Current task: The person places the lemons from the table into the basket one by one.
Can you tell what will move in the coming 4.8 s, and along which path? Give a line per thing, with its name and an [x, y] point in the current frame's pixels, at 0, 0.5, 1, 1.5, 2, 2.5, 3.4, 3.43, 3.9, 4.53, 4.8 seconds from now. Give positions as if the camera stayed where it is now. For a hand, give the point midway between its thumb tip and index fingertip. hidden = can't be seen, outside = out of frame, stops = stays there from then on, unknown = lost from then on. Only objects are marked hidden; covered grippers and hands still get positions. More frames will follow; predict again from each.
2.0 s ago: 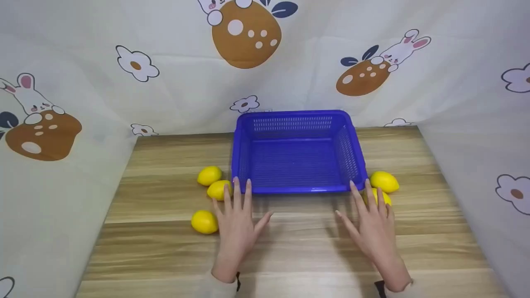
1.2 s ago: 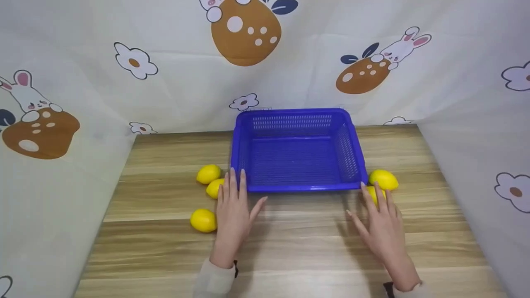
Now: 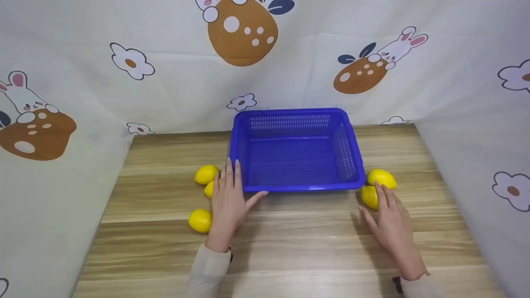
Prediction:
yellow lemon: [373, 197] [373, 197] [372, 197] [369, 201] [369, 204] [367, 204] [371, 199] [371, 199] [374, 196] [370, 187] [366, 184]
right hand: [366, 197] [365, 194] [364, 195] [362, 200] [363, 202] [361, 201] [365, 198] [365, 198] [369, 195] [363, 187] [360, 184]

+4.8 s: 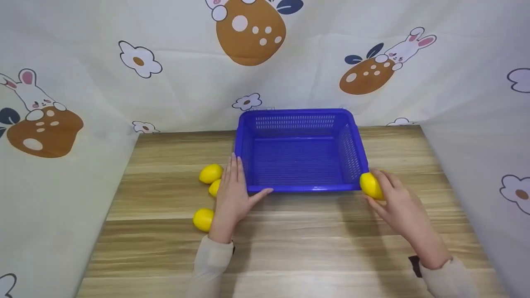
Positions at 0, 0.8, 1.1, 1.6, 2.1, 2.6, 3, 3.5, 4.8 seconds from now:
yellow lemon: [372, 185] [355, 172] [350, 169] [344, 165] [339, 164] [336, 164] [331, 163] [325, 163] [318, 166]
right hand: [365, 185] [347, 172] [342, 168] [336, 165] [331, 164] [328, 165] [324, 164] [318, 164] [312, 169]

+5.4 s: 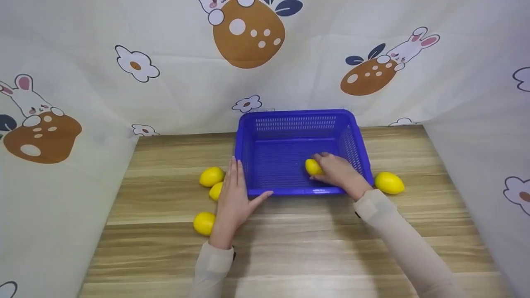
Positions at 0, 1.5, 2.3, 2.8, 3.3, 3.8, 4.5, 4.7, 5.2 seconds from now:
right hand: [309, 170] [319, 163] [321, 161] [323, 163] [328, 164] [333, 166] [338, 173] [340, 176] [346, 182]

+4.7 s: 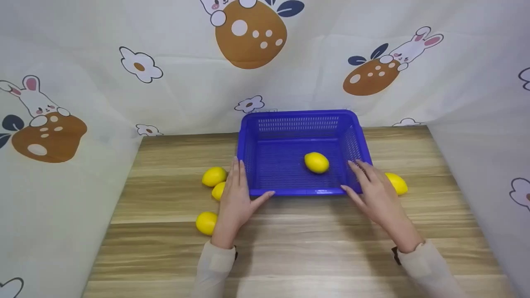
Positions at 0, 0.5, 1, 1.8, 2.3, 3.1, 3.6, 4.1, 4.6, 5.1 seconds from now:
right hand: [343, 177] [348, 182] [359, 191] [379, 193] [388, 192] [392, 186] [388, 181] [383, 181] stops

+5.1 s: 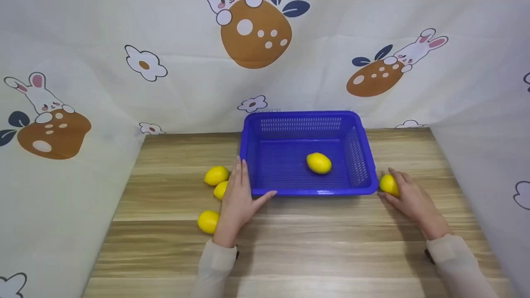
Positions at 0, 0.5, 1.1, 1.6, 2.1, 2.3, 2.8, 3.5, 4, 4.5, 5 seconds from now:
yellow lemon: [391, 185] [392, 186] [394, 186] [396, 186] [394, 184] [394, 183] [394, 180] [383, 174] [373, 171] [364, 168] [356, 167]
right hand: [382, 183] [384, 186] [386, 185] [389, 186] [388, 184] [388, 183] [385, 179] [373, 174] [363, 170] [354, 168] [347, 168]

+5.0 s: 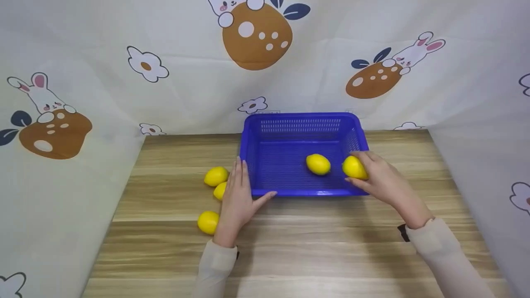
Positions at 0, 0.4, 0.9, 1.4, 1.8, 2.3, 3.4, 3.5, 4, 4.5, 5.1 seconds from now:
yellow lemon: [355, 168] [349, 169] [345, 170] [340, 172] [338, 173] [335, 175] stops
right hand: [346, 168] [341, 170] [337, 171] [332, 175] [330, 178] [328, 179] stops

